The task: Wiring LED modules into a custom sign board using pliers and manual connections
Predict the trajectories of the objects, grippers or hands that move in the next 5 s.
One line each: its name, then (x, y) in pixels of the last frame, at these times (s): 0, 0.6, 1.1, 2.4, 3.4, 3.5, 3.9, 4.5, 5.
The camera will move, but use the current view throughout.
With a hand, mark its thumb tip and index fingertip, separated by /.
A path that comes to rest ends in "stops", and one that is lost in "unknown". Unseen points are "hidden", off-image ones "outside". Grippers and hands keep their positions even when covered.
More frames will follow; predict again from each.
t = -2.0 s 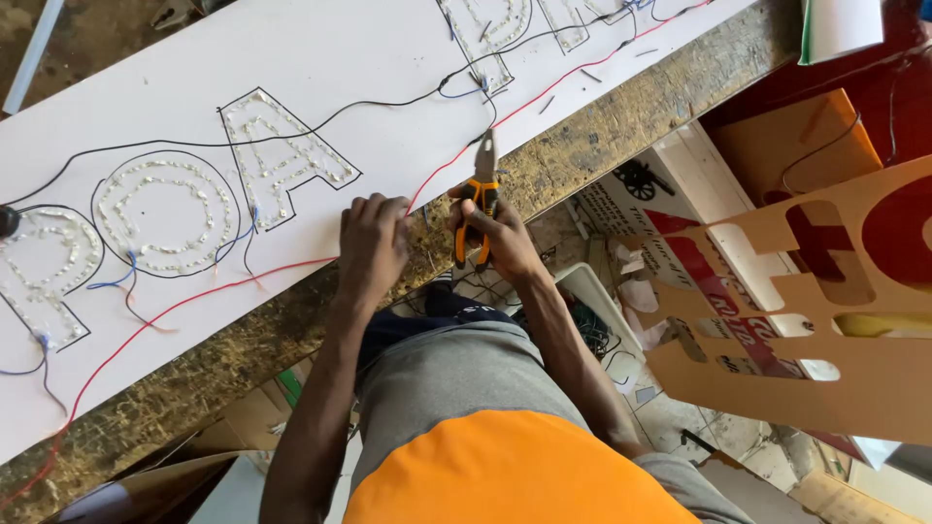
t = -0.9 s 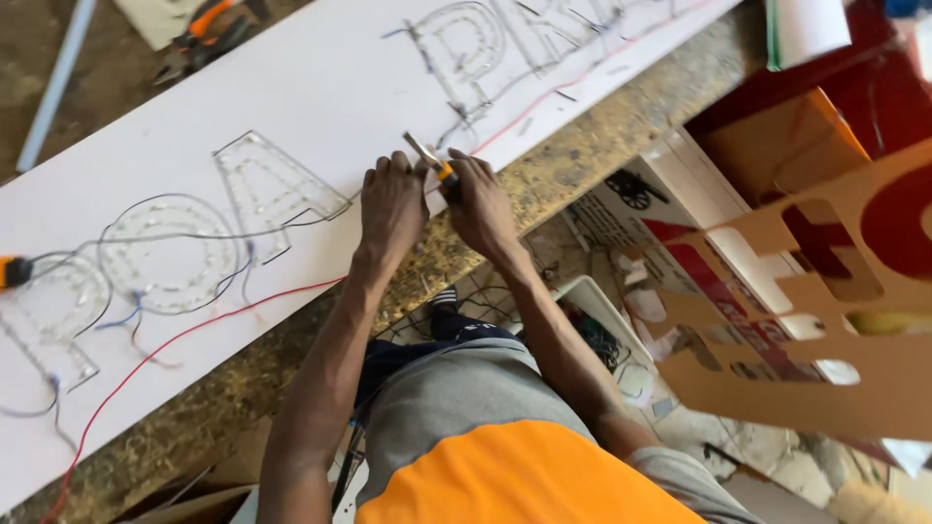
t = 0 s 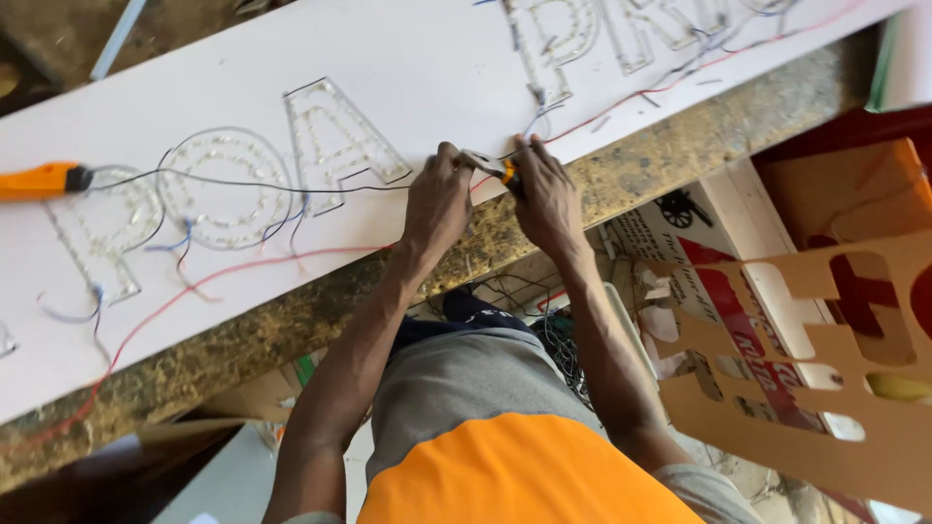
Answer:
orange and black pliers: (504, 172) (485, 178) (474, 191) (179, 328) (157, 303) (166, 299) (190, 312) (217, 295) (228, 294)
long red wire: (396, 245) (396, 245) (320, 256) (185, 288) (196, 276) (196, 275) (166, 286) (196, 247) (183, 255)
long black wire: (364, 188) (311, 222) (297, 134) stops
left hand: (460, 190)/(472, 168) (242, 236)/(248, 222) (354, 249)/(359, 248) (232, 272)/(236, 274) (253, 277)/(269, 257) (252, 281)/(266, 259) (224, 280)/(249, 254) (219, 212)/(242, 213) (208, 249)/(227, 250)
right hand: (501, 176)/(511, 155) (512, 179)/(514, 158) (506, 181)/(513, 154) (298, 322)/(284, 288) (269, 295)/(273, 270) (275, 295)/(279, 267) (292, 296)/(287, 269) (306, 277)/(296, 249) (311, 272)/(299, 233)

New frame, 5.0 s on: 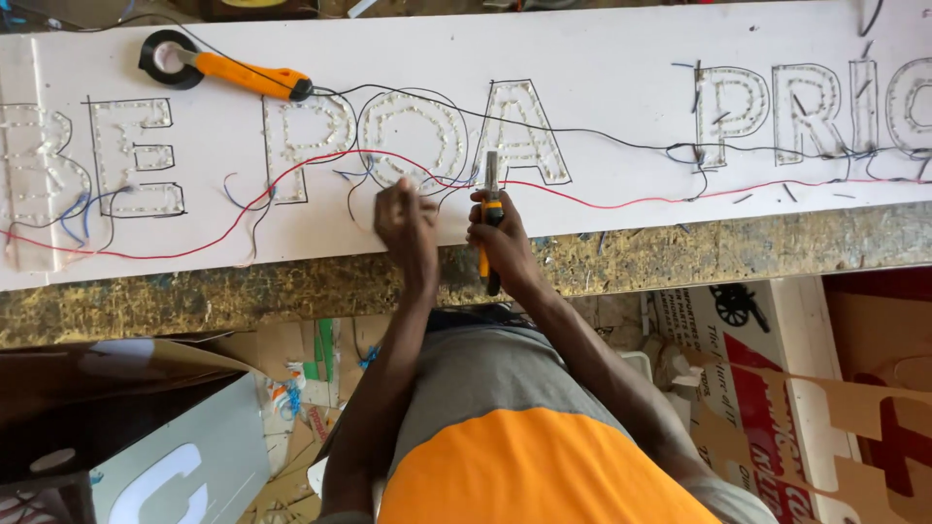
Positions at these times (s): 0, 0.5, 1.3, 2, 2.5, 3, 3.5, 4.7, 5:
orange and black pliers: (491, 215) (515, 225) (565, 240) stops
long red wire: (430, 175) (454, 167) (450, 177) (467, 210) (465, 205) (469, 209) (471, 216) (466, 207) (458, 198)
short thin lead wire: (449, 191) (449, 191) (449, 191) (472, 195) (469, 191) (472, 194) (467, 193) stops
left hand: (406, 182)/(414, 189) (446, 177)/(447, 177) (445, 189)/(447, 187) (461, 218)/(465, 213) (462, 217)/(463, 215) (477, 212)/(476, 204) (467, 214)/(471, 216) (461, 209)/(467, 210) (462, 201)/(468, 207)
right hand: (471, 235)/(473, 198) (529, 247)/(508, 214) (462, 210)/(458, 203) (483, 221)/(475, 223) (478, 193)/(473, 200) (481, 197)/(485, 200) (494, 198)/(490, 190) (469, 221)/(467, 199) (462, 201)/(454, 202)

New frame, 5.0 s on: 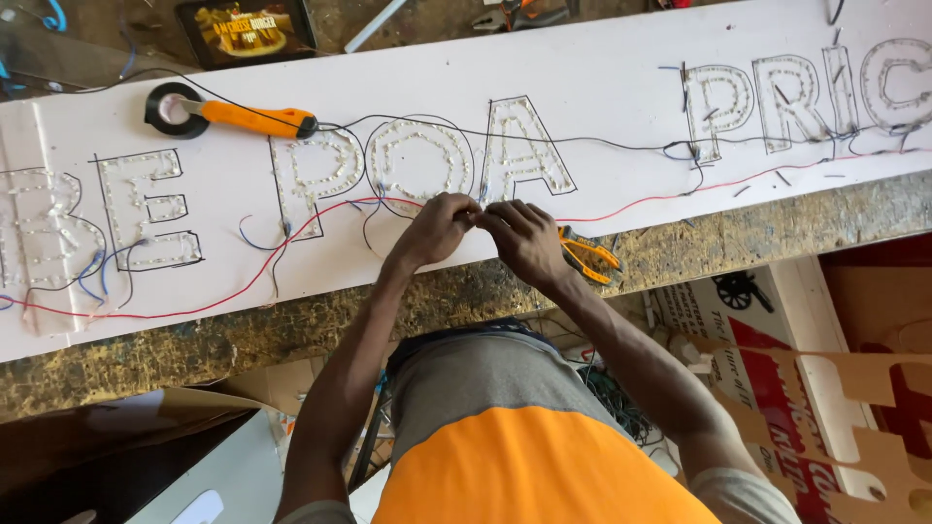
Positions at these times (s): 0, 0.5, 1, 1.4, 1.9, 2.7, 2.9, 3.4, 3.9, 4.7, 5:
long red wire: (475, 217) (489, 220) (484, 215) (489, 214) (481, 211) (484, 209) (485, 205) (482, 206) (481, 207) (481, 205) (480, 199)
left hand: (478, 219)/(484, 224) (483, 231)/(495, 229) (484, 219)/(489, 223) (481, 225)/(493, 223) (474, 217)/(481, 217) (484, 212)/(481, 214) (482, 208)/(479, 213) (476, 209)/(482, 212) (476, 207)/(483, 209) stops
right hand: (481, 219)/(473, 222) (498, 226)/(497, 235) (493, 222)/(492, 223) (494, 211)/(492, 218) (487, 221)/(484, 216) (496, 218)/(495, 187) (497, 212)/(483, 199) (496, 207)/(486, 221) (484, 207)/(492, 210) (491, 203)/(480, 213) (488, 200)/(488, 196)

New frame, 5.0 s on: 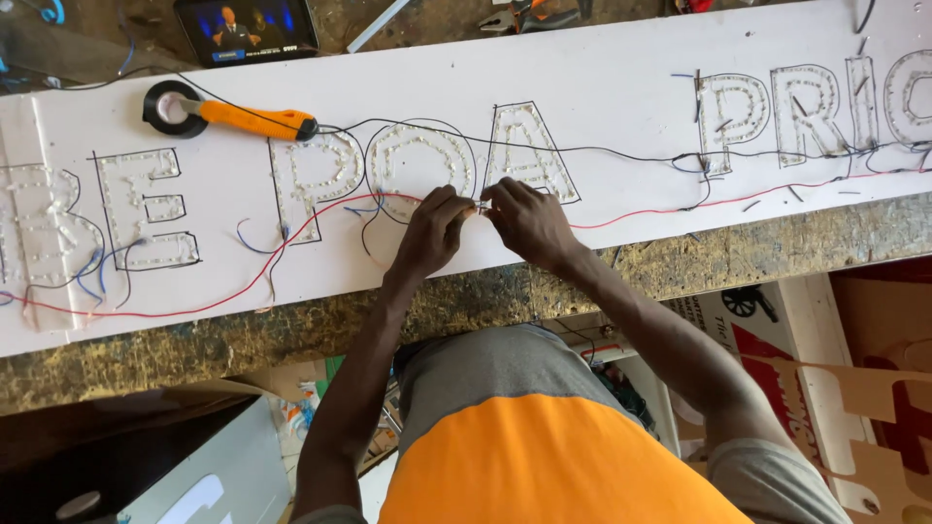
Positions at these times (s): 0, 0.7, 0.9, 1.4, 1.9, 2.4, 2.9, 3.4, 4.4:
orange and black pliers: (589, 275) (589, 275) (589, 275) (589, 275) (589, 275) (589, 275) (589, 275) (589, 275) (600, 247)
long red wire: (478, 208) (480, 213) (479, 211) (479, 216) (475, 211) (477, 211) (477, 214) (491, 222) (424, 249)
short thin lead wire: (482, 204) (483, 205) (484, 204) (483, 206) (481, 202) (482, 201) (479, 209) (484, 211) (464, 220)
left hand: (472, 210)/(477, 212) (471, 218)/(480, 217) (474, 213)/(478, 214) (471, 220)/(479, 219) (471, 214)/(476, 216) (469, 219)/(481, 218) (476, 216)/(477, 222) (487, 223)/(484, 223) (432, 254)/(405, 259)
right hand: (486, 209)/(486, 206) (487, 205)/(488, 219) (490, 210)/(487, 223) (483, 217)/(492, 232) (490, 210)/(493, 224) (483, 210)/(485, 226) (489, 220)/(485, 221) (498, 223)/(503, 231) (577, 259)/(565, 240)

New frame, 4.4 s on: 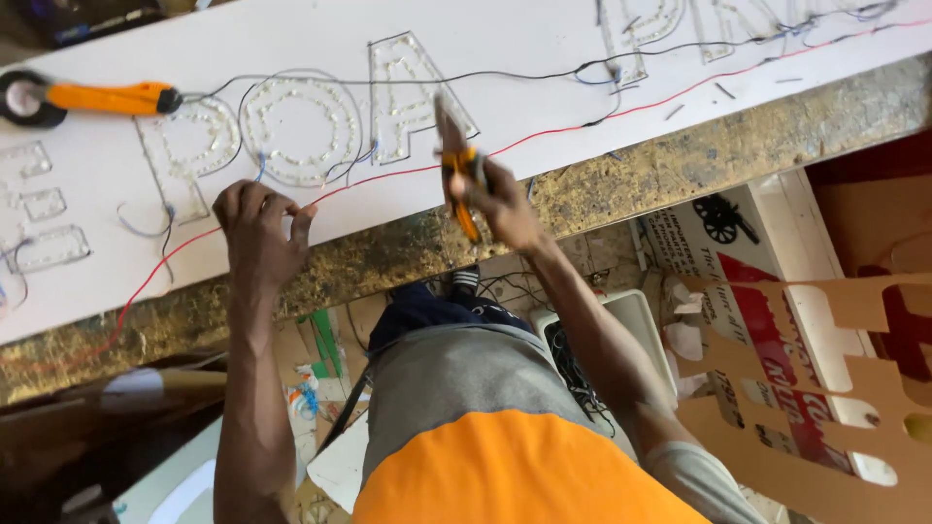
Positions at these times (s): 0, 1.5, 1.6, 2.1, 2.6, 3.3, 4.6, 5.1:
orange and black pliers: (459, 167) (381, 135) (342, 152) (262, 244) (188, 240) (277, 235) (282, 265) (289, 267)
long red wire: (310, 204) (208, 238) (210, 237) (205, 193) (206, 205) (184, 202) (226, 248) (223, 254)
left hand: (318, 208)/(293, 217) (206, 240)/(198, 247) (206, 239)/(198, 248) (195, 202)/(206, 192) (200, 221)/(210, 206) (168, 206)/(178, 187) (181, 236)/(205, 246) (183, 262)/(190, 264)
right hand: (447, 187)/(439, 169) (378, 152)/(376, 130) (347, 179)/(337, 149) (269, 257)/(276, 262) (186, 244)/(197, 245) (268, 268)/(259, 235) (280, 284)/(272, 245) (285, 281)/(278, 242)

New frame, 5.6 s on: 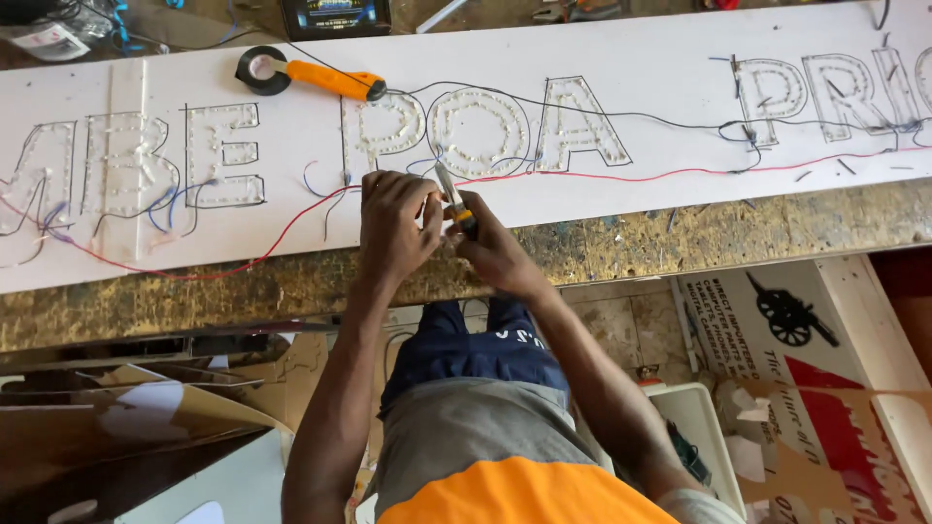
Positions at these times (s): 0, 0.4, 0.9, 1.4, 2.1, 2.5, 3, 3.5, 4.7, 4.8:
orange and black pliers: (459, 211) (541, 212) (554, 231) stops
long red wire: (441, 186) (424, 172) (422, 188) (428, 191) (426, 194) (437, 199) (422, 199) (442, 191) stops
short thin lead wire: (423, 184) (423, 184) (423, 184) (428, 178) (432, 189) (437, 183) (429, 172) (443, 177) stops
left hand: (436, 193)/(437, 200) (419, 177)/(424, 181) (422, 196)/(426, 198) (426, 193)/(430, 197) (424, 208)/(428, 192) (427, 207)/(436, 203) (424, 211)/(418, 190) (446, 205)/(438, 198) (439, 188)/(437, 200) (440, 188)/(438, 196)
right hand: (460, 256)/(444, 199) (525, 235)/(537, 189) (428, 220)/(434, 216) (434, 233)/(437, 220) (444, 215)/(442, 210) (448, 210)/(447, 209) (431, 188)/(432, 193) (447, 179)/(448, 181) (447, 206)/(447, 201) (441, 201)/(444, 196)

